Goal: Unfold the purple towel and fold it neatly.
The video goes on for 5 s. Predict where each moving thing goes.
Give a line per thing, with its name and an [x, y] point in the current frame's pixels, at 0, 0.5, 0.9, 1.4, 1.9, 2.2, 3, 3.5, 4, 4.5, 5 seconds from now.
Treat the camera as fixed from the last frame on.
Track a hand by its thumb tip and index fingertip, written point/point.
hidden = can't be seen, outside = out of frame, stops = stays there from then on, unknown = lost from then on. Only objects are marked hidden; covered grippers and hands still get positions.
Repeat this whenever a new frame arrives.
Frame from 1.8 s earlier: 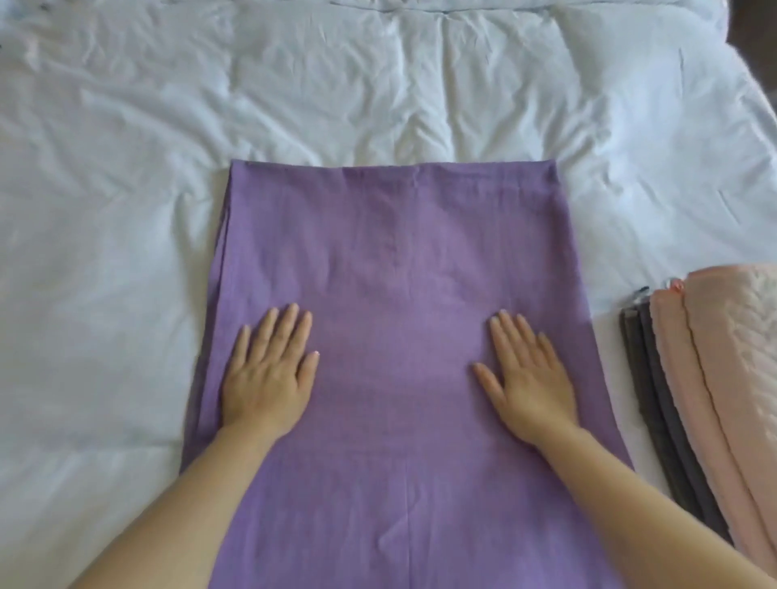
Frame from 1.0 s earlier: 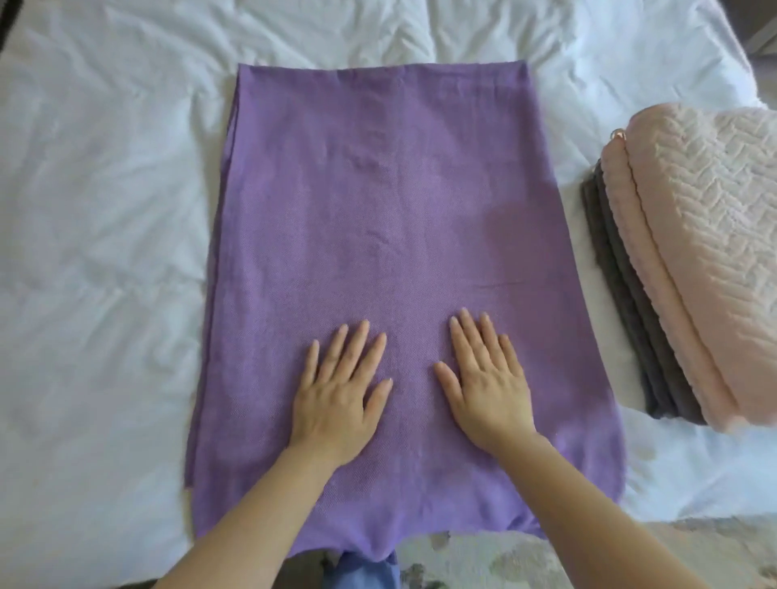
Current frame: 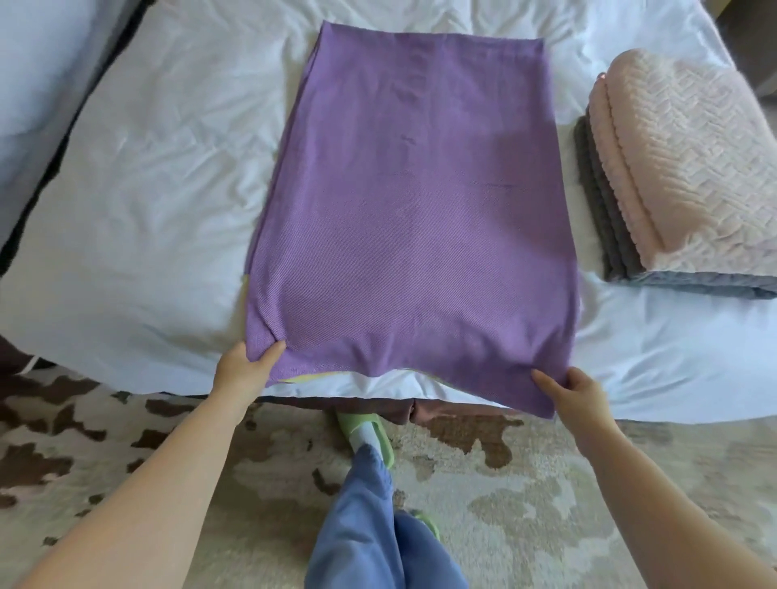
purple towel: [419, 200] [420, 173] [427, 124] [423, 148] [423, 168] [422, 172] [424, 166] [423, 163] [427, 137] [427, 131] [474, 124]
left hand: [280, 339]/[266, 351] [198, 294]/[189, 276] [190, 62]/[187, 42] [299, 7]/[290, 2] [326, 9]/[322, 9] [331, 19]/[327, 12] [393, 55]/[391, 36] [391, 109]/[388, 103] [329, 135]/[322, 129] [304, 122]/[300, 141] [477, 55]/[475, 45]
right hand: [535, 373]/[550, 388] [617, 334]/[638, 333] [694, 86]/[695, 84] [591, 45]/[593, 42] [558, 28]/[555, 38] [542, 35]/[542, 44] [483, 61]/[495, 51] [478, 109]/[494, 105] [508, 168]/[530, 147] [549, 170]/[562, 168] [560, 172]/[565, 157]

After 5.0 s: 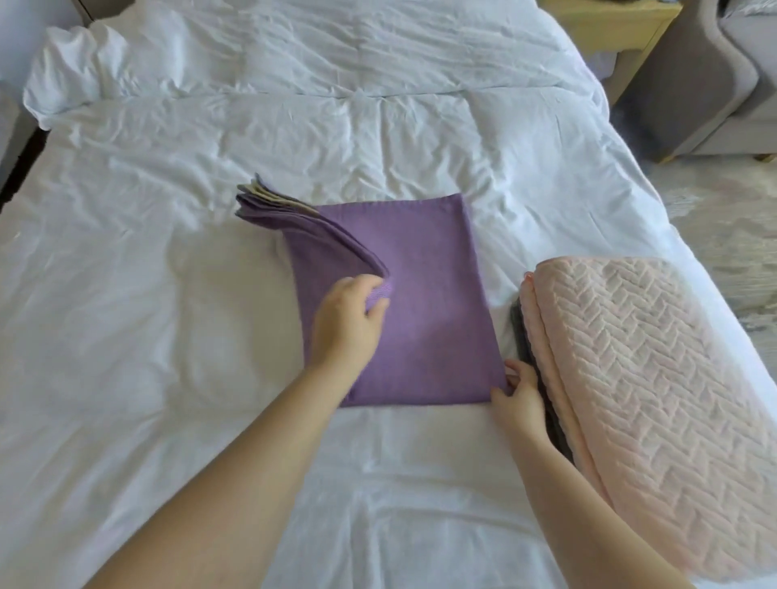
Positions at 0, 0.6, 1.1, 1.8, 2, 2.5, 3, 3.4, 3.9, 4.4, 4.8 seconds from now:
purple towel: [401, 301] [420, 298] [411, 311] [410, 316] [411, 309] [415, 301] [412, 310] [410, 309] [406, 414] [400, 414] [408, 413]
left hand: [379, 299]/[375, 284] [399, 412]/[393, 362] [337, 426]/[352, 391] [374, 300]/[365, 272] [369, 279]/[363, 258] [378, 243]/[374, 218] [390, 306]/[381, 278] [370, 350]/[346, 364] [337, 473]/[312, 482] [366, 443]/[352, 395] [385, 350]/[373, 312]
right hand: [500, 389]/[504, 362] [483, 371]/[499, 363] [485, 393]/[492, 371] [438, 239]/[434, 231] [464, 234]/[459, 241] [444, 207]/[453, 210] [427, 304]/[438, 276] [462, 351]/[490, 332] [479, 485]/[500, 450] [427, 449]/[456, 406] [434, 357]/[457, 323]

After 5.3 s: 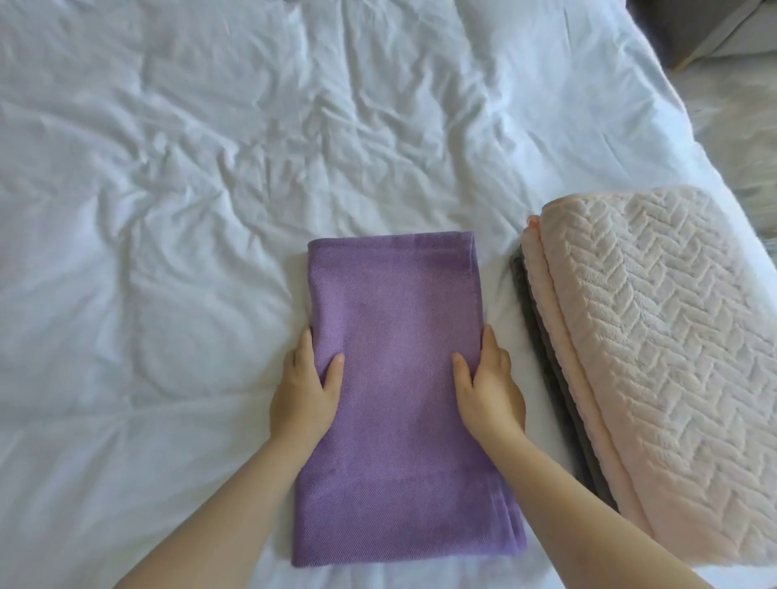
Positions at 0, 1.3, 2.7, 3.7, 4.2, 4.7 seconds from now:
purple towel: [401, 389] outside [695, 358] [688, 358] stops
left hand: [341, 353]/[307, 322] outside [636, 392]/[594, 387] [647, 290]/[639, 244] [719, 379]/[663, 319] [697, 502]/[658, 432]
right hand: [458, 352]/[489, 322] outside outside [761, 241]/[758, 187] [763, 348]/[748, 289] [743, 478]/[751, 405]

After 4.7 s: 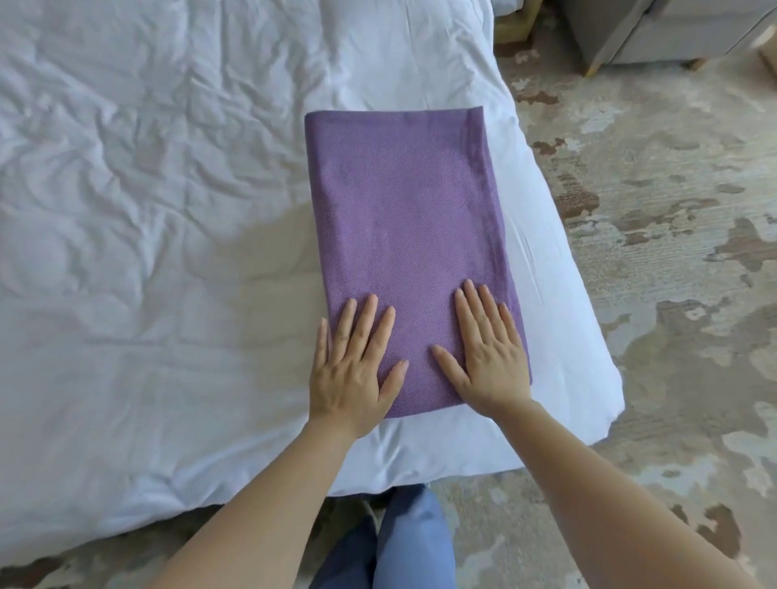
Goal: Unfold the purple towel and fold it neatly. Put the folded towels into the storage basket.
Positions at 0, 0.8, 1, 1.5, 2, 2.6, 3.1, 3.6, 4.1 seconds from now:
purple towel: [413, 255] [413, 255] [413, 255] [399, 257] [399, 254] [400, 256] [386, 263] [385, 259] [378, 265]
left hand: [400, 362]/[384, 312] [421, 194]/[424, 144] [432, 189]/[456, 149] [415, 202]/[439, 166] [412, 170]/[413, 145] [405, 150]/[391, 170] [327, 177]/[309, 193] [357, 197]/[372, 158] [327, 203]/[310, 157]
right hand: [435, 342]/[460, 293] [455, 238]/[497, 207] [439, 250]/[501, 238] [434, 259]/[489, 251] [446, 294]/[530, 350] [471, 301]/[548, 353] [482, 251]/[570, 265] [454, 271]/[512, 258] [469, 283]/[502, 311]

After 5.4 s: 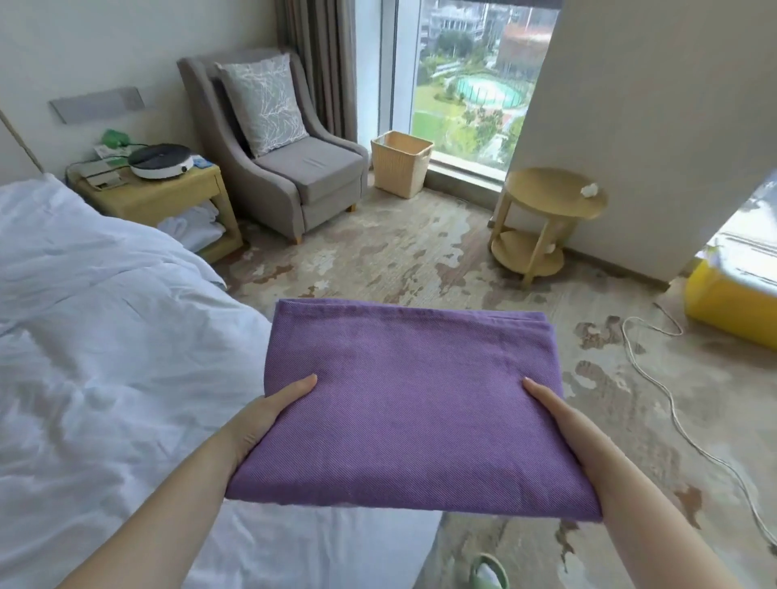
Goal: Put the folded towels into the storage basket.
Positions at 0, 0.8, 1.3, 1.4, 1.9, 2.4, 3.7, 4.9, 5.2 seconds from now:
purple towel: [415, 403] [527, 227] [482, 133] [474, 133] [452, 90] [414, 76] [416, 71] [402, 147] [401, 159]
stack of pink and gray towels: hidden [531, 276] [481, 166] [474, 163] [452, 113] [413, 92] hidden hidden hidden
left hand: [315, 382]/[322, 391] [473, 202]/[461, 221] [443, 110]/[435, 131] [438, 109]/[426, 133] [423, 74]/[416, 96] [390, 61]/[387, 76] [398, 55]/[398, 68] [389, 146]/[389, 148] [390, 156]/[388, 159]
right hand: [518, 386]/[505, 402] [594, 209]/[579, 236] [530, 120]/[522, 147] [518, 121]/[511, 146] [485, 79]/[481, 98] [443, 68]/[441, 86] [439, 71]/[439, 87] [412, 144]/[414, 149] [411, 155]/[414, 164]

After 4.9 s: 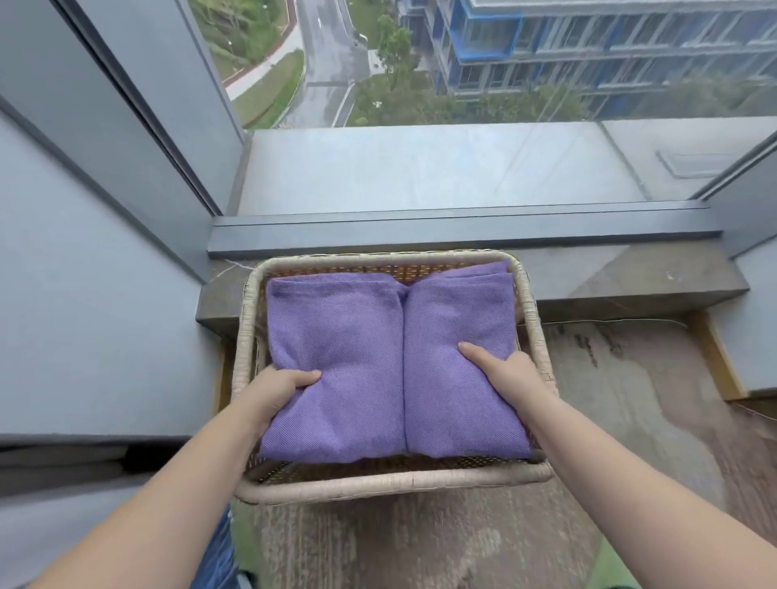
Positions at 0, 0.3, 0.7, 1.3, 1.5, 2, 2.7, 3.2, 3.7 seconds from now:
purple towel: [401, 367] [395, 375] [391, 382] stops
left hand: [322, 377]/[317, 367] [334, 380]/[326, 381] [336, 391]/[326, 391] [338, 428]/[344, 337] [319, 436]/[337, 342] [320, 436]/[329, 346] [301, 385]/[315, 333] [303, 424]/[307, 353] [343, 416]/[322, 374]
right hand: [459, 343]/[470, 349] [442, 351]/[458, 361] [433, 362]/[447, 368] [430, 426]/[429, 331] [452, 432]/[428, 341] [453, 428]/[431, 345] [446, 396]/[447, 318] [461, 428]/[452, 350] [440, 407]/[462, 365]

